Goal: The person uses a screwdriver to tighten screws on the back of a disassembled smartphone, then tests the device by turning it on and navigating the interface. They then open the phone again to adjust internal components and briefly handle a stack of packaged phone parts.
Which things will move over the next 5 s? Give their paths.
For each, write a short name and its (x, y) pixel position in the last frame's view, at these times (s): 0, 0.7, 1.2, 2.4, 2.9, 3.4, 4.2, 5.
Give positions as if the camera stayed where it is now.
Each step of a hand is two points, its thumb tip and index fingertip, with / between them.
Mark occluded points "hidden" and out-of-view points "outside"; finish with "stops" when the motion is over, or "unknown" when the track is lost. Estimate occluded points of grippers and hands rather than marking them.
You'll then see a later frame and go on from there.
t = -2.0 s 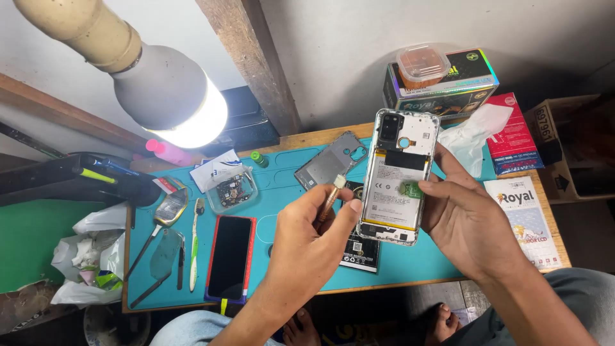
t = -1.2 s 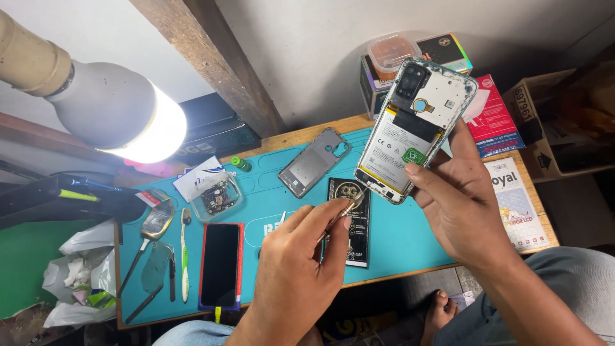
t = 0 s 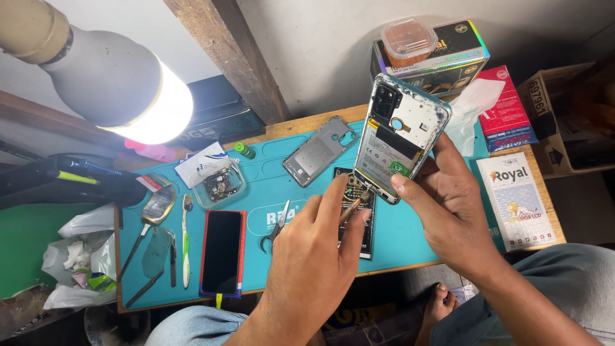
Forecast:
smartphone without back cover: (402, 137) (395, 141) (392, 142) (402, 138) (401, 135) (394, 142) stops
brass screwdriver: (350, 210) (357, 197) (355, 202) (320, 193) stops
left hand: (361, 216)/(344, 177) (347, 217)/(353, 192) (350, 215)/(343, 221) (352, 201)/(358, 201) (351, 202)/(356, 201) (348, 204)/(352, 206) (349, 202)/(352, 206) (346, 199)/(352, 205)
right hand: (401, 187)/(412, 121) (395, 189)/(407, 122) (391, 189)/(404, 122) (432, 179)/(422, 105) (417, 215)/(419, 90) (423, 218)/(414, 101) (417, 219)/(412, 104) (418, 218)/(414, 101)

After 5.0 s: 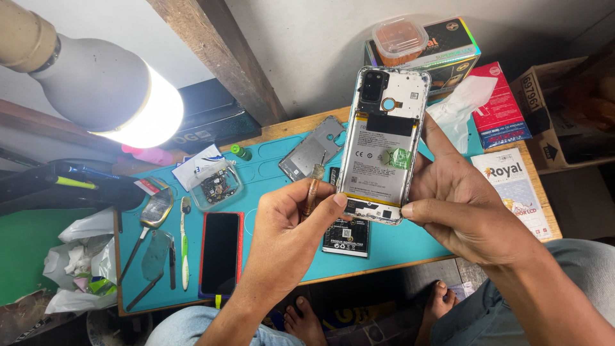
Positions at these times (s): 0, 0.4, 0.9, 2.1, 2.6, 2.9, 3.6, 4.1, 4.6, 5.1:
smartphone without back cover: (383, 145) (373, 169) (364, 195) (362, 216) (362, 218) (358, 215) (355, 226) (360, 218) (361, 218) (376, 225)
brass screwdriver: (312, 192) (299, 185) (303, 195) (298, 189) (299, 189) (301, 188) (290, 186) (293, 190) (291, 192) (290, 178)
left hand: (340, 199)/(346, 205) (338, 192)/(335, 184) (341, 201)/(333, 199) (326, 202)/(328, 192) (327, 204)/(330, 194) (336, 206)/(332, 202) (311, 192)/(323, 186) (322, 202)/(326, 188) (319, 191)/(326, 196) (311, 185)/(322, 175)
right hand: (411, 217)/(405, 102) (394, 192)/(386, 126) (382, 182)/(373, 155) (376, 192)/(368, 172) (374, 193)/(365, 173) (370, 201)/(366, 174) (360, 215)/(353, 193) (362, 205)/(362, 185) (359, 208)/(361, 188) (370, 203)/(360, 165)

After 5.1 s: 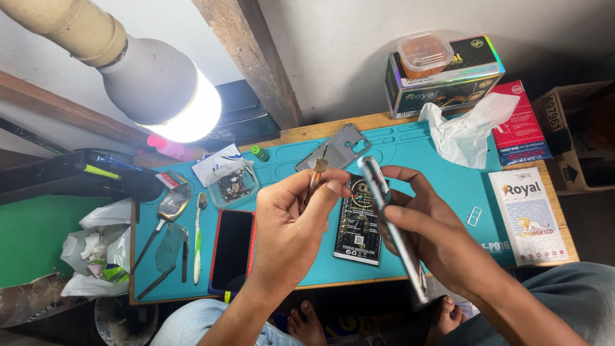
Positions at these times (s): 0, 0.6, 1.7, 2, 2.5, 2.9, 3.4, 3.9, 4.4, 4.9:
smartphone without back cover: (394, 231) (387, 189) (391, 189) (382, 201) (382, 193) (381, 195) (381, 195) (380, 195) (429, 159) (530, 133)
brass screwdriver: (315, 180) (304, 172) (305, 174) (307, 186) (334, 205) (335, 205) (337, 202) (332, 199) (323, 164) (345, 191)
left hand: (336, 187)/(347, 178) (324, 179)/(339, 174) (326, 181)/(340, 179) (356, 196)/(344, 167) (374, 212)/(373, 192) (374, 213)/(374, 195) (375, 213)/(373, 194) (370, 210)/(370, 189) (322, 176)/(340, 165) (337, 209)/(337, 202)
right hand: (390, 209)/(379, 171) (427, 176)/(383, 185) (432, 187)/(370, 180) (409, 221)/(369, 187) (384, 222)/(376, 160) (378, 218)/(378, 157) (378, 217)/(378, 158) (393, 215)/(379, 169) (473, 153)/(411, 131) (604, 121)/(512, 99)

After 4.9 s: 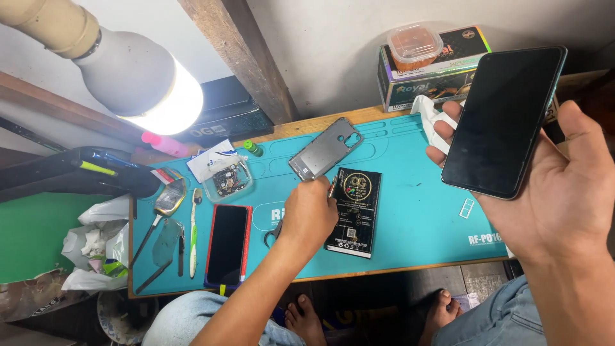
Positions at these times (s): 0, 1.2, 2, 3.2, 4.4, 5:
smartphone without back cover: (504, 122) outside (422, 98) (272, 313) (377, 212) (278, 235)
brass screwdriver: (332, 185) hidden (308, 212) stops
neon yellow charging cable: (222, 289) (222, 289) (222, 289) (222, 289) (222, 289) outside
left hand: (325, 203)/(326, 197) (385, 205)/(369, 172) (280, 191)/(274, 178) (236, 306)/(243, 276) (213, 309)/(214, 299) (210, 301)/(202, 299)
right hand: (570, 108)/(487, 89) outside/(606, 91) (405, 301)/(418, 293) outside/(253, 240) (414, 208)/(371, 191) (297, 232)/(282, 219)

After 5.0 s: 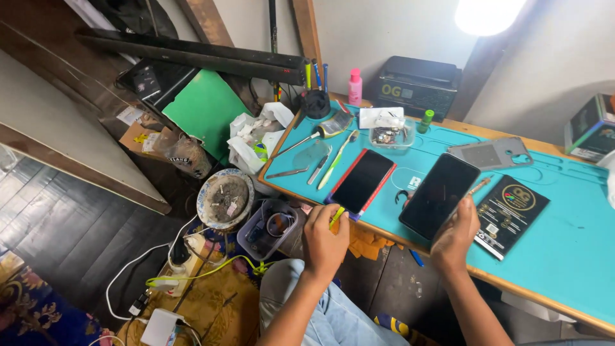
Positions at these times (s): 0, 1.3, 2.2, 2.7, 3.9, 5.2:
smartphone without back cover: (439, 196) (433, 198) (435, 194) (509, 207) outside outside
black phone with flat red box: (361, 182) (361, 182) (361, 182) (375, 176) (555, 236) (576, 266)
left hand: (344, 213)/(340, 206) (345, 215)/(341, 210) (359, 231)/(352, 229) (377, 187)/(357, 167) (562, 261)/(531, 216) (513, 234)/(487, 201)
right hand: (467, 200)/(451, 186) (461, 200)/(443, 184) (464, 196)/(447, 178) (565, 214)/(517, 190) outside outside

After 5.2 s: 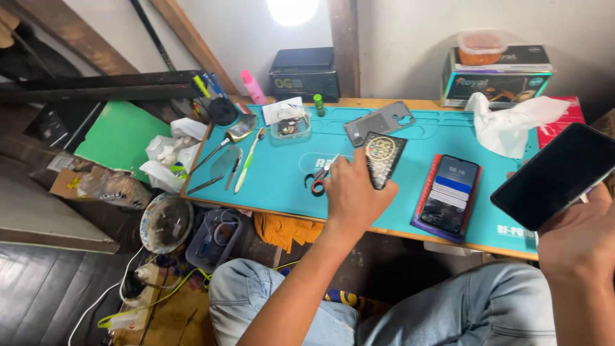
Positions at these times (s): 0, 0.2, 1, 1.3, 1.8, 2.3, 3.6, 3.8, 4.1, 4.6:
smartphone without back cover: (555, 176) (502, 166) (349, 179) (333, 177) (270, 175) (266, 172) (265, 166) stops
black OG battery package: (381, 159) (285, 156) (277, 170) stops
neon yellow charging cable: (197, 272) (197, 272) (202, 271) (191, 268) (173, 272) (178, 271) (184, 268) stops
left hand: (385, 180)/(361, 157) (300, 176)/(277, 157) (320, 250)/(310, 240) (285, 233)/(287, 230) (232, 219)/(247, 224) (232, 219)/(245, 227) (273, 185)/(251, 165) (274, 182)/(253, 167) stops
right hand: outside/(573, 157) (557, 166)/(512, 148) (371, 168)/(362, 158) (342, 173)/(341, 164) (267, 181)/(276, 162) (260, 182)/(278, 154) (283, 197)/(295, 164) (312, 200)/(317, 171) (316, 197)/(321, 175) (314, 197)/(322, 176)

